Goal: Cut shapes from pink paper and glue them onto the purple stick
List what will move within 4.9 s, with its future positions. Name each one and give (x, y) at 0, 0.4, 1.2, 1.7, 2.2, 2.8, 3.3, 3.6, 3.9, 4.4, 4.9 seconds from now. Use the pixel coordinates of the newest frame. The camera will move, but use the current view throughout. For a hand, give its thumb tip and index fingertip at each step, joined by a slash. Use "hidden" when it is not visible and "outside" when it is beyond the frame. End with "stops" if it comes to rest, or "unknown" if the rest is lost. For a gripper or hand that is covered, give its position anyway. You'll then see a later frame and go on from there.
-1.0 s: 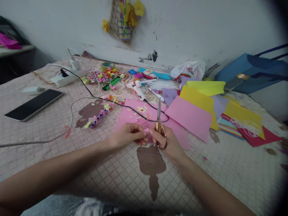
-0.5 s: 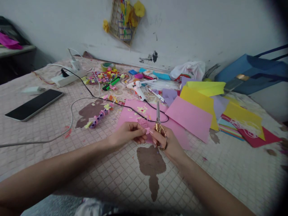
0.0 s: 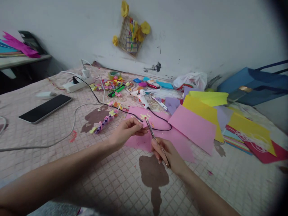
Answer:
gold-handled scissors: (154, 138) (154, 141) (157, 136) (156, 136) (157, 136) (161, 132) (163, 131) (162, 132) stops
small pink paper piece: (144, 124) (144, 124) (140, 130) hidden hidden hidden hidden hidden hidden hidden hidden
small pink paper piece: hidden hidden hidden hidden (137, 127) (149, 139) stops
left hand: (144, 125)/(141, 128) (145, 125)/(141, 127) (141, 128)/(138, 130) (134, 127)/(133, 127) (137, 129)/(136, 129) (151, 140)/(147, 138) (150, 145)/(152, 142) (151, 144)/(149, 143) (152, 146)/(148, 144) (152, 144)/(147, 143) (152, 140)/(149, 139)
right hand: (151, 141)/(155, 153) (150, 142)/(156, 153) (153, 139)/(158, 150) (153, 139)/(157, 149) (153, 137)/(156, 147) (154, 139)/(155, 142) (156, 139)/(158, 143) (154, 140)/(156, 144) (152, 141)/(153, 146) (153, 140)/(157, 148) (153, 140)/(155, 145)

